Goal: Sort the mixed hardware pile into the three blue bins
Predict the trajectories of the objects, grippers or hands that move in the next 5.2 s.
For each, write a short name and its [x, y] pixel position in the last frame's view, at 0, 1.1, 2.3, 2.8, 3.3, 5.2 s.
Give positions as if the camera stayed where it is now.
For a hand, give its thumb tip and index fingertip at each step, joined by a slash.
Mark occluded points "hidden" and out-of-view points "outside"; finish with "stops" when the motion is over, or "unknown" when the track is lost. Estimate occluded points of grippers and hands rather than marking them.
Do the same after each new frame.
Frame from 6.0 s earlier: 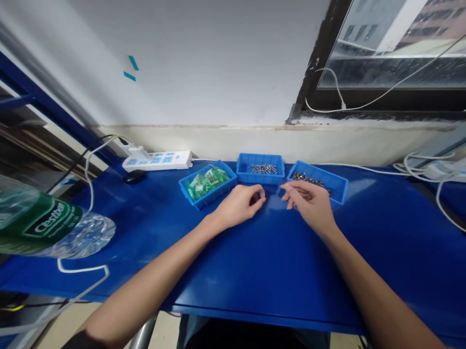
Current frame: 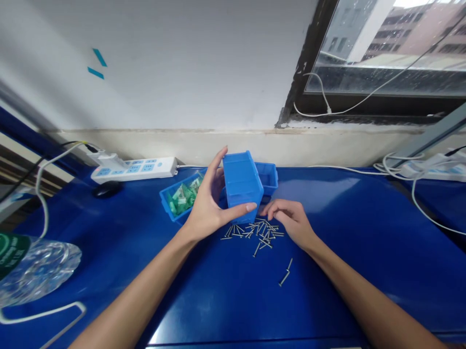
blue plastic bin: [242, 184] [272, 173] [306, 188] [309, 191] stops
blue plastic bin: [183, 197] [183, 197] [183, 197] [183, 197] [183, 197] [249, 194]
bunch of long silver screws: [258, 233] [258, 233] [258, 233] [258, 233] [238, 235] [257, 245]
left hand: [256, 206]/[227, 148] [288, 186]/[254, 137] [267, 218]/[268, 198] [234, 213]/[237, 211] [233, 217]/[237, 222] [255, 230]/[233, 167]
right hand: [273, 215]/[268, 222] [271, 213]/[269, 190] [304, 198]/[300, 187] [254, 279]/[252, 247] [250, 239]/[257, 239] unknown

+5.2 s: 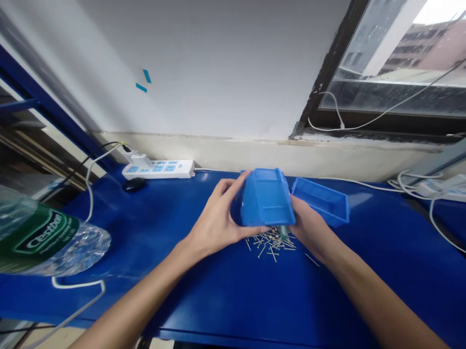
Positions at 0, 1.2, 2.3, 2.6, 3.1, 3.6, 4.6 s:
blue plastic bin: [266, 198] [266, 198] [209, 167] [202, 186] [209, 191] stops
left hand: [268, 231]/[252, 172] [269, 221]/[260, 179] [195, 174]/[164, 149] [219, 198]/[226, 196] [258, 227]/[262, 207] [272, 268]/[279, 232] [259, 218]/[263, 207]

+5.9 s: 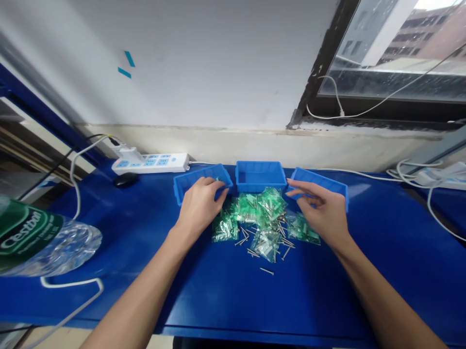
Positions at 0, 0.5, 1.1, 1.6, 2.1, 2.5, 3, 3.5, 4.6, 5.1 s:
blue plastic bin: [202, 182] [202, 188] [203, 193] stops
green plastic hardware packet: [304, 229] [304, 229] [302, 222] [252, 181] hidden hidden hidden hidden hidden hidden
green plastic hardware packet: hidden hidden hidden [298, 231] [296, 227] [301, 225] [272, 204] [220, 186] [211, 188] [211, 188]
left hand: [225, 189]/[225, 186] [230, 191]/[232, 182] [260, 205]/[265, 196] [242, 190]/[243, 183] [238, 191]/[243, 186] [250, 204]/[259, 197] [267, 213]/[269, 194] [218, 183]/[223, 181] [244, 197]/[249, 185] [244, 196]/[245, 182]
right hand: [300, 199]/[289, 183] [309, 219]/[295, 204] [305, 212]/[307, 213] [287, 206]/[288, 205] [298, 233]/[294, 217] [300, 227]/[305, 224] [282, 213]/[278, 207] [297, 211]/[277, 196] [289, 211]/[277, 208] [296, 200]/[293, 195]

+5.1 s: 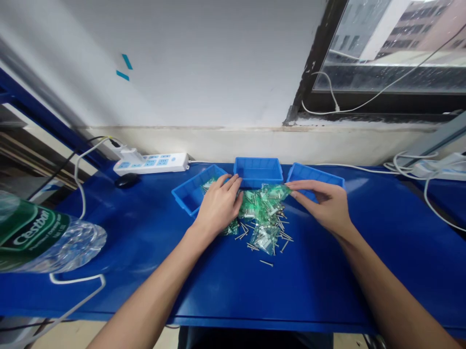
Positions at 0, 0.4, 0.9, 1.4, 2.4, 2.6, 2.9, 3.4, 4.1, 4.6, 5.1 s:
green plastic hardware packet: [276, 194] [260, 203] [215, 185] [211, 187] [204, 191] [204, 191] [204, 191] hidden hidden hidden hidden
green plastic hardware packet: hidden hidden [265, 204] [265, 205] [263, 202] [265, 203] [262, 201] [231, 175] [205, 189] stops
left hand: [242, 192]/[243, 179] [264, 204]/[266, 190] [223, 184]/[219, 188] [238, 190]/[237, 191] [251, 199]/[254, 196] [255, 203]/[258, 197] [260, 209]/[267, 191] [229, 183]/[234, 177] [251, 211]/[253, 204] [266, 245]/[266, 220] [264, 240]/[266, 226]
right hand: [293, 193]/[289, 189] [279, 201]/[281, 197] [281, 204]/[271, 193] [283, 211]/[265, 199] [282, 207]/[272, 205] [284, 203]/[275, 201] [284, 197]/[279, 194] [277, 198]/[276, 191] [281, 195]/[278, 191] [281, 197]/[278, 196] [282, 197]/[278, 195]

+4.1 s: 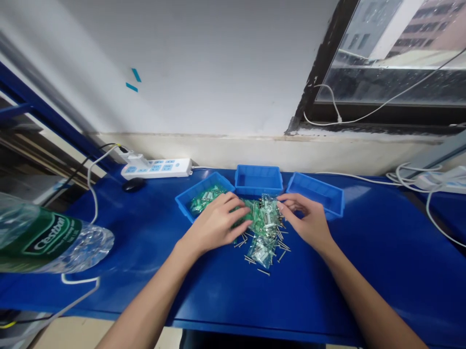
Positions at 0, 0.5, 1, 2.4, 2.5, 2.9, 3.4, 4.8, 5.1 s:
green plastic hardware packet: [269, 210] [269, 213] [270, 212] [270, 207] [271, 204] [257, 214] [212, 189] hidden hidden
green plastic hardware packet: hidden hidden hidden hidden hidden hidden [269, 208] [216, 192] [211, 194]
left hand: [250, 221]/[253, 214] [264, 255]/[265, 230] [262, 249]/[265, 236] [266, 231]/[264, 220] [262, 222]/[258, 212] [248, 208]/[254, 206] [221, 195]/[224, 193] [219, 192]/[218, 196] [236, 212]/[243, 205]
right hand: [280, 206]/[277, 202] [280, 208]/[277, 207] [281, 209]/[277, 206] [284, 214]/[277, 209] [282, 213]/[277, 207] [274, 214]/[270, 207] [274, 208]/[282, 205] stops

